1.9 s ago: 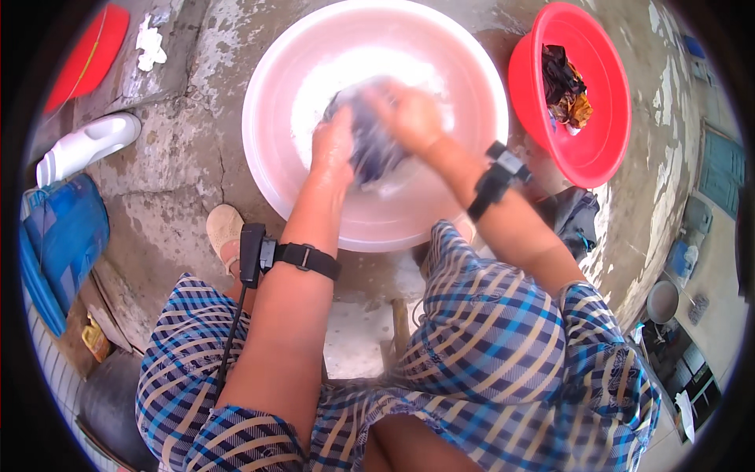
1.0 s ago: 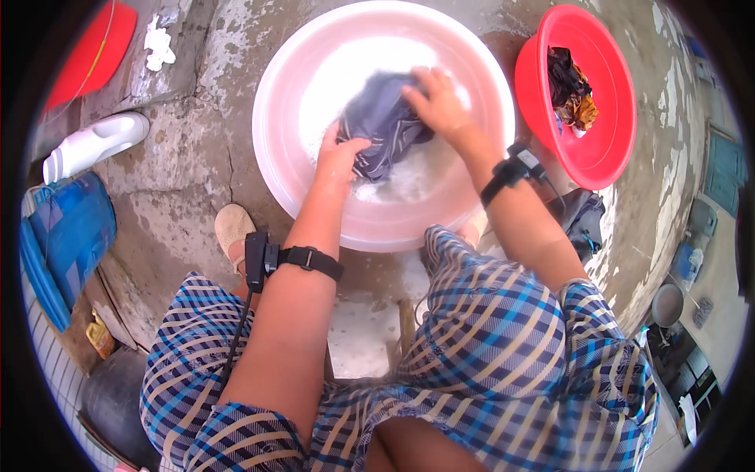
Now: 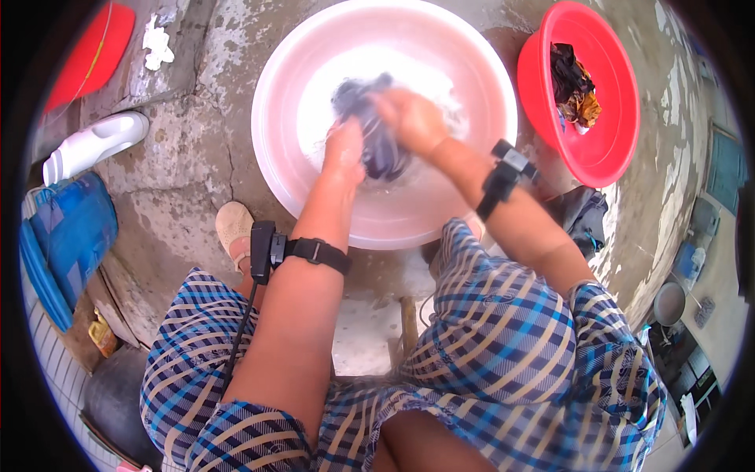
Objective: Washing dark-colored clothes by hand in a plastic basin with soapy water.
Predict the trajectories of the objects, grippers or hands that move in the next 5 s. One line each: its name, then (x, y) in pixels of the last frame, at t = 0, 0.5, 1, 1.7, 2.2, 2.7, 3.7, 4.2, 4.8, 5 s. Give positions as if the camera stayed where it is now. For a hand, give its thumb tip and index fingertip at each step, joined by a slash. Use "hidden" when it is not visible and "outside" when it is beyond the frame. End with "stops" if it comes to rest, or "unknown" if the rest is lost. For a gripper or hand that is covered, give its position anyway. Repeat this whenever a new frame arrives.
dark navy striped garment: (373, 127) (400, 133) (476, 244) (480, 351) (431, 363) (426, 323) (493, 182) (463, 199) (445, 323) (416, 309)
left hand: (361, 108)/(363, 109) (364, 99)/(354, 99) (166, 25)/(238, 52) (466, 355)/(490, 158) (453, 347)/(468, 293) (357, 184)/(300, 89) (141, 48)/(169, 36) unknown
right hand: (375, 109)/(376, 104) (452, 89)/(454, 98) (731, 197)/(726, 142) (697, 365)/(690, 309) (483, 408)/(473, 322) (557, 289)/(442, 224) unknown

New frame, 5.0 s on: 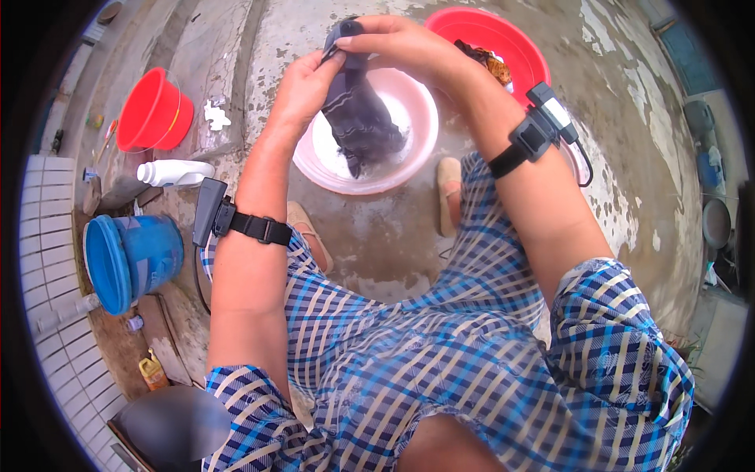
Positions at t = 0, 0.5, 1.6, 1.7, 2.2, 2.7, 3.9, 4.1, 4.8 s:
dark navy striped garment: (357, 109) (337, 95) (364, 91) (362, 93) (377, 94) (356, 104) (363, 116) (358, 115) (356, 92)
left hand: (344, 56)/(351, 60) (269, 22)/(283, 17) (312, 103)/(303, 92) (302, 92)/(292, 83) (333, 102)/(332, 96) (297, 59)/(286, 61) (308, 145)/(303, 96) (281, 127)/(289, 102) (310, 53)/(295, 17)
right hand: (344, 43)/(338, 52) (376, 95)/(374, 89) (408, 16)/(390, 18) (407, 19)/(394, 22) (417, 24)/(412, 19) (405, 75)/(393, 45) (425, 89)/(407, 58) (426, 75)/(417, 61) (325, 62)/(332, 53)

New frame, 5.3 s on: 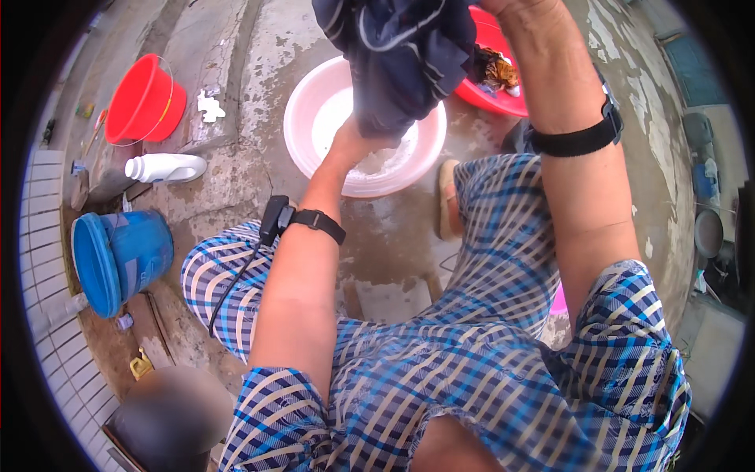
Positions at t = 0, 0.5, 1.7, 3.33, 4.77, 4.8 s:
dark navy striped garment: (395, 57) (378, 115) (392, 135) (392, 134) (397, 105) (395, 108)
left hand: (396, 147)/(384, 118) (379, 170)/(381, 167) (392, 169)/(385, 162) (394, 170)/(390, 164) (367, 128)/(386, 124) (360, 131)/(379, 126)
right hand: outside (379, 69)/(379, 58) (499, 250)/(522, 246) (504, 255)/(511, 253) (375, 130)/(371, 127) (371, 134)/(367, 131)

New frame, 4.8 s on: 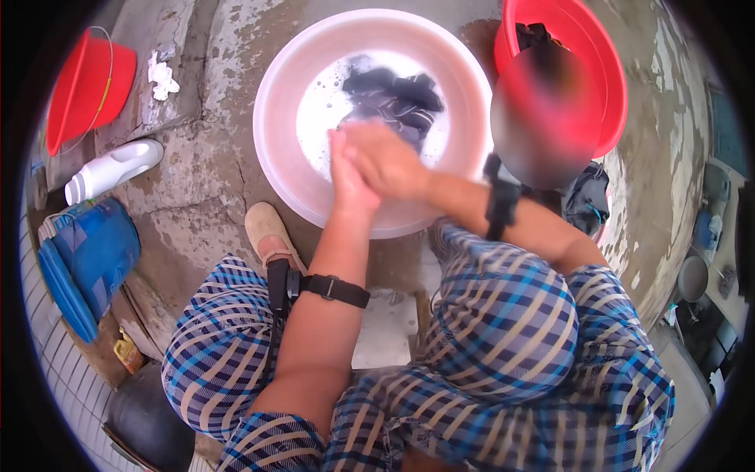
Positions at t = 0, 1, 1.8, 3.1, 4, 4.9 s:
dark navy striped garment: (393, 104) (376, 116) (392, 117) (381, 109) (382, 127) (377, 102)
left hand: (340, 129)/(368, 121) (377, 127)/(384, 117) (374, 141)/(384, 135) (363, 123)/(364, 104) (374, 119)/(388, 116) (352, 116)/(370, 109)
right hand: (353, 147)/(349, 132) (365, 101)/(380, 78) (362, 132)/(362, 108) (383, 115)/(381, 113) (366, 102)/(377, 104) (346, 156)/(348, 143)

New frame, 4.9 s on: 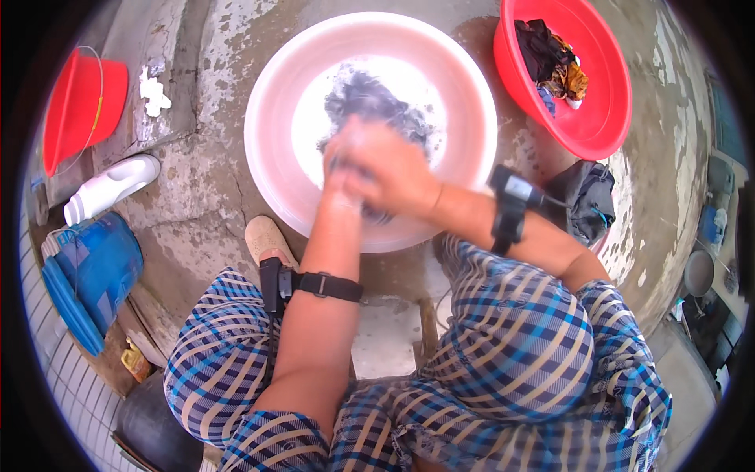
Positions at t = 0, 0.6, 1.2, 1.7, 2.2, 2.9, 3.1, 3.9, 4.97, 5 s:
dark navy striped garment: (373, 112) (370, 122) (392, 126) (380, 120) (383, 144) (378, 136) (385, 108) (385, 123) (380, 120) (385, 127)
left hand: (349, 127)/(367, 118) (341, 153)/(361, 134) (364, 115)/(384, 113) (355, 137)/(371, 125) (373, 126)/(390, 127) (377, 132)/(391, 127) (377, 134)/(390, 125) (368, 131)/(383, 129) (359, 138)/(382, 133) (356, 138)/(380, 134)
right hand: (342, 170)/(344, 157) (342, 154)/(347, 143) (389, 79)/(387, 83) (346, 155)/(345, 140) (358, 121)/(364, 111) (373, 106)/(380, 111) (362, 120)/(372, 122) (369, 130)/(378, 122) (354, 174)/(354, 157) (344, 198)/(342, 180)

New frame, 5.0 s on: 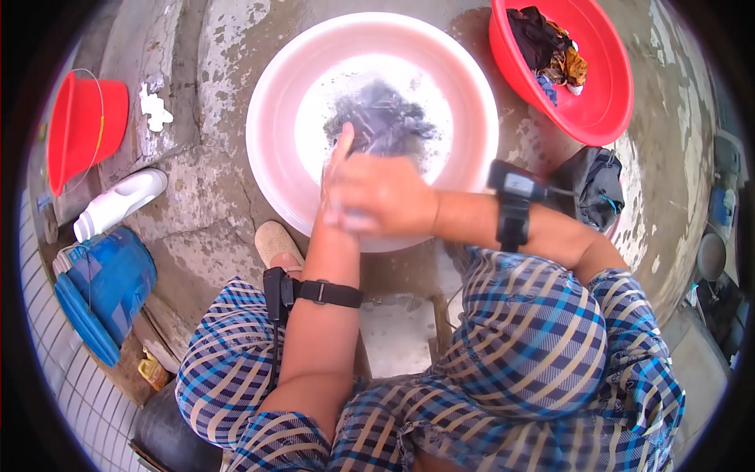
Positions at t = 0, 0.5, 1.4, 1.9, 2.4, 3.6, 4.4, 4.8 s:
dark navy striped garment: (380, 124) (370, 128) (379, 114) (378, 142) (373, 121) (392, 143) (375, 119) (392, 141)
left hand: (352, 138)/(376, 131) (355, 125)/(385, 119) (353, 127)/(393, 132) (380, 130)/(400, 125) (345, 121)/(388, 116) (381, 133)/(401, 129) (371, 128)/(390, 120) (368, 129)/(386, 123)
right hand: (343, 198)/(339, 180) (358, 146)/(366, 141) (363, 142)/(370, 136) (370, 125)/(375, 116) (369, 123)/(367, 113) (364, 124)/(373, 119) (366, 130)/(372, 120) (374, 119)/(376, 104)

